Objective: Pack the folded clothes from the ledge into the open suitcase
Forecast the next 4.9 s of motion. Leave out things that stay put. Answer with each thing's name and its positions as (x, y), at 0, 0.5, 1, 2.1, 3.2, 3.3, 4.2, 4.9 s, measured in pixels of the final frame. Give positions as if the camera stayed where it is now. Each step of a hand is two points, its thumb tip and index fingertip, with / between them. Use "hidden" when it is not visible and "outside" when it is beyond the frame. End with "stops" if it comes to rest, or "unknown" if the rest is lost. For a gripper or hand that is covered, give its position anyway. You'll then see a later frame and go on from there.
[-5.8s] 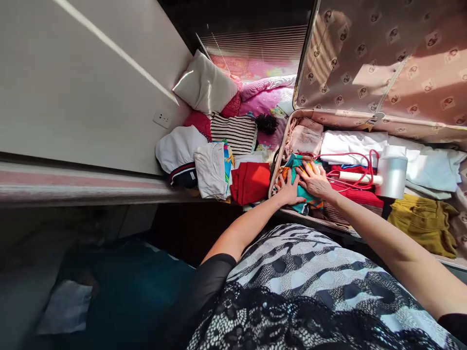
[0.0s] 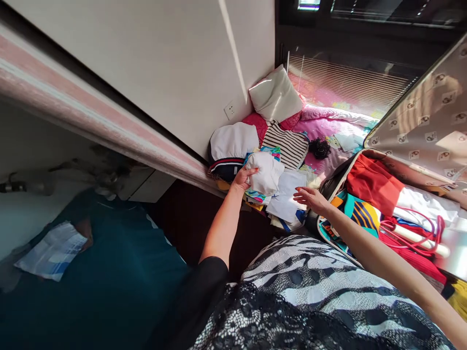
plain white garment: (265, 172) (326, 204) (379, 238) (408, 253) (405, 247) (406, 248) outside outside
left hand: (261, 167)/(260, 163) (289, 196)/(293, 192) (340, 211)/(348, 204) (379, 232)/(391, 236) (329, 227)/(332, 228) (328, 224)/(331, 226) (340, 223)/(347, 224) unknown
right hand: (294, 188)/(295, 190) (355, 179)/(331, 187) (385, 243)/(389, 239) (392, 246)/(399, 250) (380, 263)/(383, 269) (384, 250)/(382, 253) (381, 246)/(382, 239) outside

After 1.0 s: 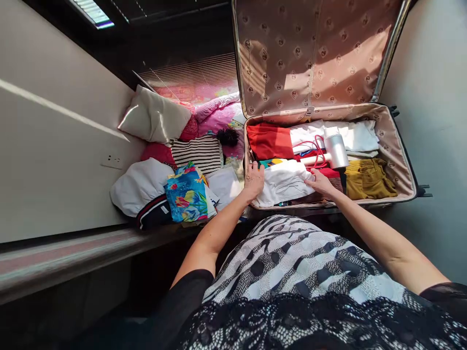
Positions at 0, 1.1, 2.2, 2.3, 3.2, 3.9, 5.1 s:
plain white garment: (283, 183) (291, 185) (288, 182) (289, 182) (321, 177) (400, 137) (290, 205)
left hand: (262, 179)/(264, 169) (291, 175)/(299, 171) (264, 196)/(267, 195) (263, 194)/(267, 193) (263, 190)/(268, 186) unknown
right hand: (300, 178)/(304, 172) (303, 177)/(307, 177) (307, 193)/(311, 196) (305, 182)/(306, 184) (299, 182)/(297, 177) (367, 167)/(374, 166) (273, 175)/(270, 165)

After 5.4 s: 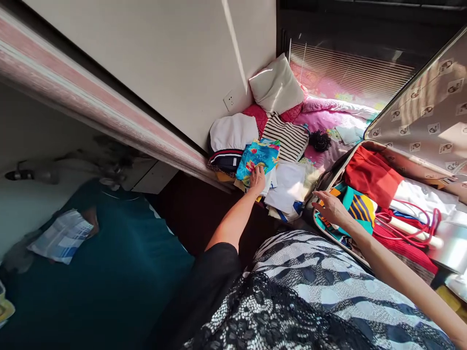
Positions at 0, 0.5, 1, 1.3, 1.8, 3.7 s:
blue floral garment: (258, 161) (290, 177) (385, 198) outside outside outside
left hand: (263, 177)/(263, 167) (284, 183)/(293, 173) (333, 191)/(326, 183) (420, 249)/(404, 231) (462, 304)/(457, 273) (265, 175)/(259, 169)
right hand: (313, 201)/(310, 194) (298, 166)/(292, 171) (353, 195)/(349, 186) (448, 253)/(448, 241) outside (360, 223)/(361, 216)

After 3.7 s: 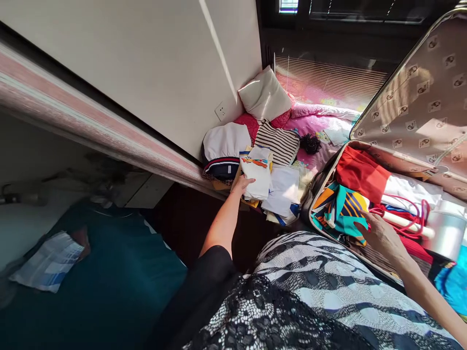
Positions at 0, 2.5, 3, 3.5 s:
white shirt with multicolored print: (256, 174) (427, 270) stops
right hand: (356, 221)/(358, 214) (377, 243)/(373, 230) (364, 233)/(359, 227) (355, 223)/(346, 211)

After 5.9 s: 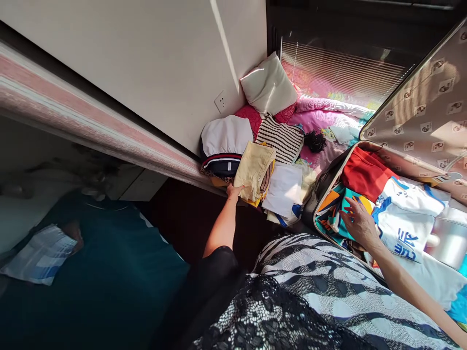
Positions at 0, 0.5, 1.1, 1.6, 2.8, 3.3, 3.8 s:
cream folded garment: hidden (252, 169) (247, 163) (312, 175) outside outside outside
right hand: (340, 210)/(342, 199) (325, 205)/(323, 194) (285, 167)/(273, 179) unknown

